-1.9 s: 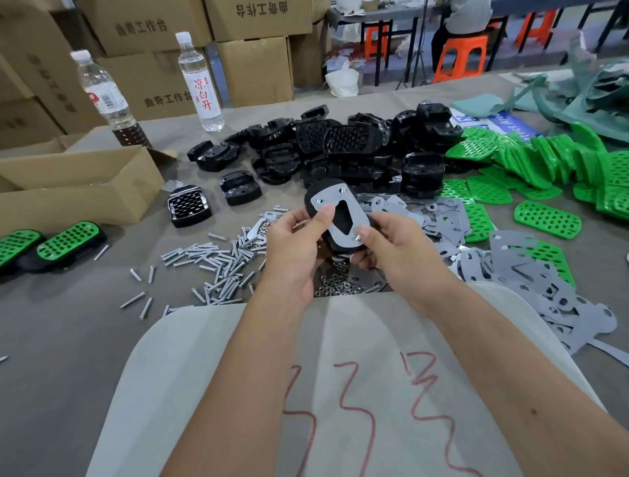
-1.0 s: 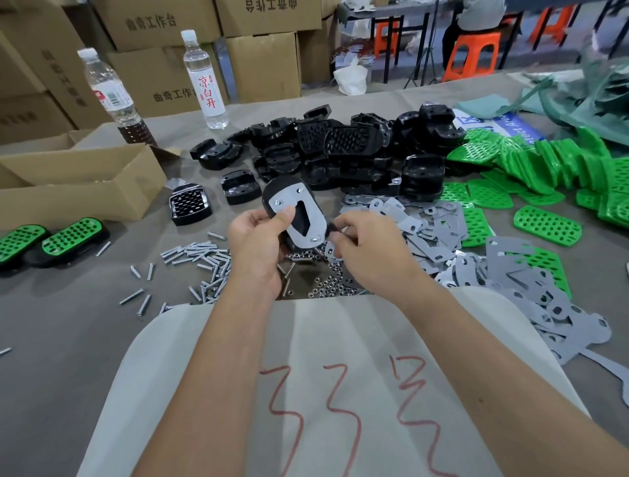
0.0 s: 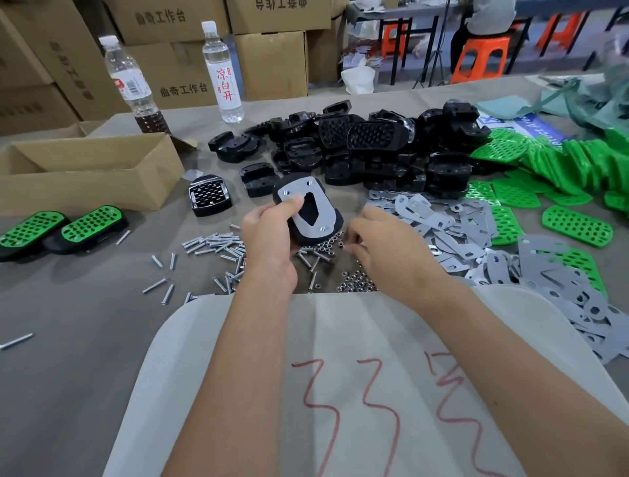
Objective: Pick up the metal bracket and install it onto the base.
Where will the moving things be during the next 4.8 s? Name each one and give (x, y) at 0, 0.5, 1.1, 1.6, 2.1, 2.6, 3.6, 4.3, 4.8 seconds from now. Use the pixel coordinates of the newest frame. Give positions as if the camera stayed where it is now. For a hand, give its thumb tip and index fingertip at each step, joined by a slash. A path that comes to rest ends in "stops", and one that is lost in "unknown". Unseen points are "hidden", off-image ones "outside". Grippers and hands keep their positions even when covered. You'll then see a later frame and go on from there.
black base with metal bracket and green grid: (308, 208) (349, 234) (356, 231) (351, 230) (353, 233) (354, 235) (360, 236) (372, 235) (363, 232)
small metal nut: (343, 244) (373, 214) (379, 207) (377, 203) (366, 216) (368, 216) (370, 212) (376, 213) (376, 208)
left hand: (302, 202)/(295, 203) (350, 220)/(341, 218) (360, 216)/(346, 217) (362, 216)/(344, 212) (367, 218)/(346, 215) (365, 223)/(345, 220) (369, 216)/(356, 223) (373, 224)/(369, 224) (366, 220)/(363, 219)
right hand: (346, 241)/(350, 241) (379, 214)/(375, 211) (384, 208)/(381, 206) (381, 205)/(378, 205) (370, 215)/(369, 213) (372, 218)/(372, 213) (373, 215)/(373, 210) (380, 208)/(396, 216) (379, 212)/(382, 211)

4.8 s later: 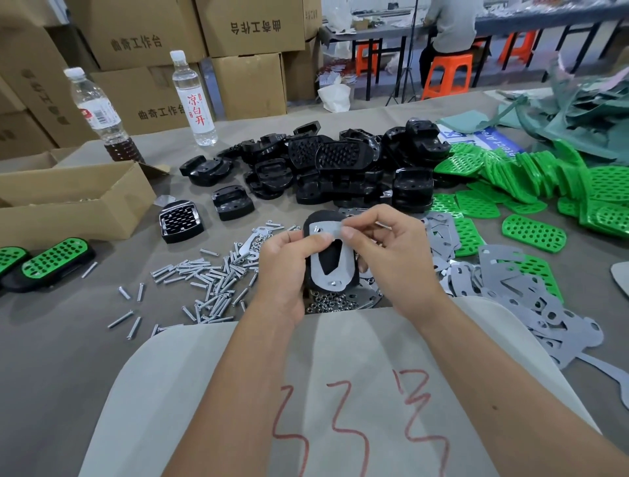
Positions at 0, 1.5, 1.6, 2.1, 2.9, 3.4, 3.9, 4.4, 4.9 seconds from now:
black base with metal bracket and green grid: (330, 252) (333, 254) (331, 253) (331, 252) (313, 266) (313, 260) (318, 259) (320, 260) (277, 234)
small metal nut: (340, 228) (339, 231) (339, 228) (343, 225) (323, 239) (327, 239) (331, 237) (330, 236) hidden
left hand: (331, 239)/(330, 239) (334, 242)/(330, 242) (332, 240)/(328, 241) (330, 240)/(326, 241) (326, 249)/(304, 247) (325, 245)/(310, 246) (328, 243)/(322, 244) (327, 241)/(312, 246) (271, 219)/(258, 232)
right hand: (344, 231)/(346, 230) (343, 231)/(347, 231) (344, 231)/(342, 228) (347, 226)/(353, 230) (328, 234)/(345, 252) (331, 236)/(341, 244) (333, 232)/(348, 245) (334, 229)/(349, 247) (314, 324)/(332, 313)

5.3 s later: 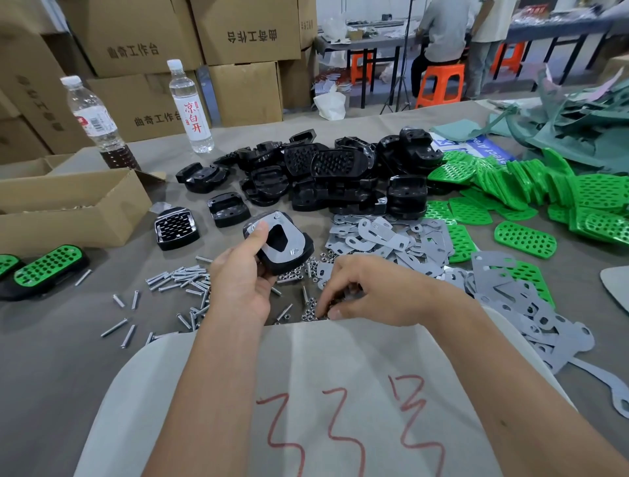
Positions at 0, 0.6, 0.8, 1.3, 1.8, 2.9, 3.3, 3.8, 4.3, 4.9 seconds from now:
black base with metal bracket and green grid: (278, 241) (286, 244) (290, 245) (325, 264) (325, 277) (324, 282) (325, 280) (322, 274) (324, 276) (336, 280)
small metal nut: hidden hidden hidden (347, 230) (327, 247) (327, 256) (327, 252) (325, 250) (331, 248) (332, 245)
left hand: (272, 227)/(268, 235) (277, 239)/(277, 237) (280, 241)/(282, 240) (318, 248)/(322, 250) (325, 249)/(332, 250) (323, 265)/(326, 253) (325, 263)/(327, 254) (317, 256)/(321, 251) (323, 258)/(326, 251) (332, 255)/(332, 251)
right hand: (327, 314)/(316, 313) (324, 302)/(334, 290) (332, 293)/(339, 292) (350, 232)/(351, 230) (333, 253)/(331, 250) (332, 257)/(337, 254) (331, 256)/(333, 250) (346, 238)/(334, 247) (339, 247)/(333, 246) (338, 236)/(349, 256)

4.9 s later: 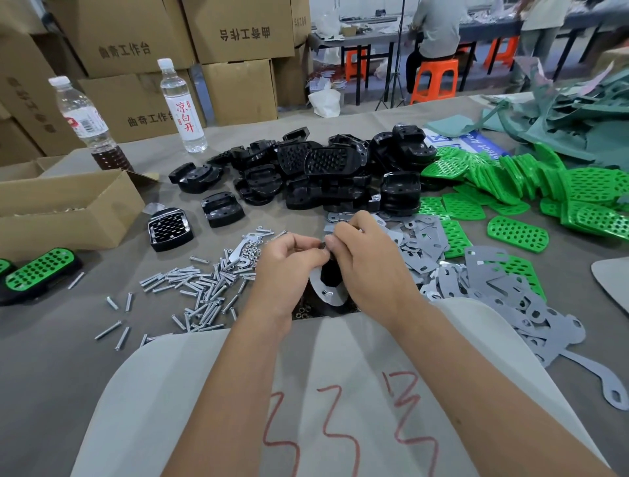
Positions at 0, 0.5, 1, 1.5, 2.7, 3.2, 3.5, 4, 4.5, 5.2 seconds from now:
black base with metal bracket and green grid: (330, 278) (333, 280) (332, 280) (331, 280) (325, 278) (276, 234) (295, 231) (293, 240) (300, 241) (305, 243)
small metal nut: hidden hidden hidden hidden hidden hidden (324, 239) (319, 246) (317, 257) (323, 259)
left hand: (325, 253)/(326, 249) (326, 259)/(322, 251) (328, 260)/(325, 252) (322, 262)/(323, 256) (318, 255)/(319, 248) (260, 240)/(262, 241) (279, 240)/(296, 242) (300, 249)/(288, 239) (309, 253)/(293, 237) (311, 252)/(300, 239)
right hand: (332, 234)/(343, 254) (332, 239)/(340, 255) (328, 239)/(337, 247) (329, 239)/(338, 253) (329, 234)/(340, 252) (308, 309)/(316, 302) (326, 245)/(326, 241) (319, 249)/(320, 241) (320, 261)/(320, 256) (324, 263)/(327, 261)

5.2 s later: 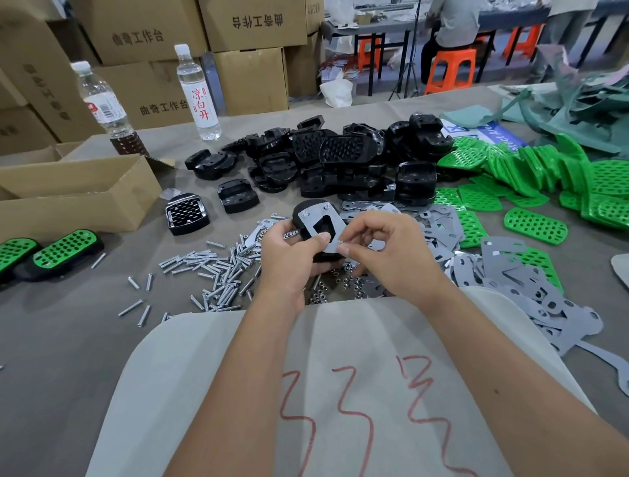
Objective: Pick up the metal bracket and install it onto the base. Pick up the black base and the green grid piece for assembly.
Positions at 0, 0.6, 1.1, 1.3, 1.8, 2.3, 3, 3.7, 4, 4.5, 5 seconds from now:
black base with metal bracket and green grid: (320, 229) (320, 228) (314, 228) (316, 227) (313, 228) (318, 226) (326, 214) (345, 211) (317, 218) (111, 251) (60, 239)
left hand: (326, 238)/(315, 225) (326, 240)/(314, 225) (320, 235)/(310, 226) (322, 236)/(310, 227) (322, 237)/(310, 227) (323, 231)/(310, 222) (336, 225)/(315, 223) (273, 208)/(292, 221) (241, 210)/(256, 220) (114, 247)/(124, 254) (97, 217)/(41, 220)
right hand: (340, 249)/(343, 247) (341, 245)/(338, 243) (338, 237)/(350, 251) (343, 223)/(333, 238) (338, 237)/(341, 233) (338, 230)/(357, 248) (358, 216)/(369, 242) (363, 208)/(356, 215) (341, 210)/(332, 229) (158, 232)/(152, 221) (237, 221)/(235, 205)

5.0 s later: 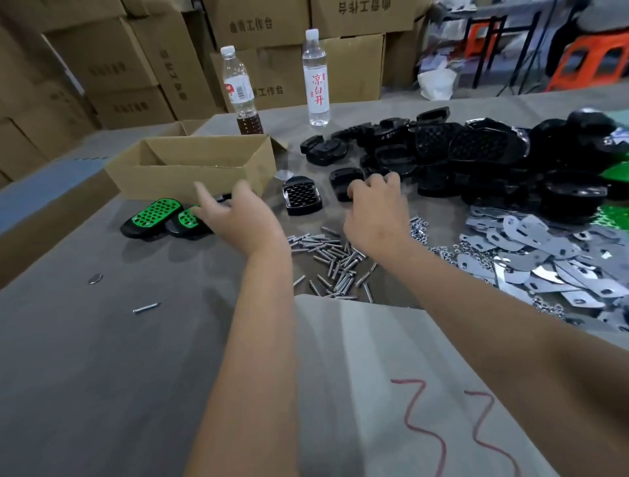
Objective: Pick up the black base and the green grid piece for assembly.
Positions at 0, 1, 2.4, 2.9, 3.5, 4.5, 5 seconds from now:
black base with metal bracket and green grid: (222, 205) (250, 241) stops
black perforated plastic base: (302, 196) (506, 240) (448, 233) (470, 237) (456, 237) (472, 240) (468, 241)
green grid piece: hidden hidden (516, 237) (601, 226) (507, 235) (494, 240) (489, 243)
left hand: (243, 189)/(199, 186) (498, 213)/(481, 211) (442, 231)/(455, 215) (445, 228)/(467, 214) (442, 231)/(457, 217) (470, 237)/(473, 212) (469, 243)/(471, 215)
right hand: (354, 210)/(353, 193) (561, 232)/(533, 229) (502, 247)/(512, 225) (566, 237)/(577, 215) (511, 239)/(542, 224) (494, 245)/(522, 231) (488, 247)/(516, 233)

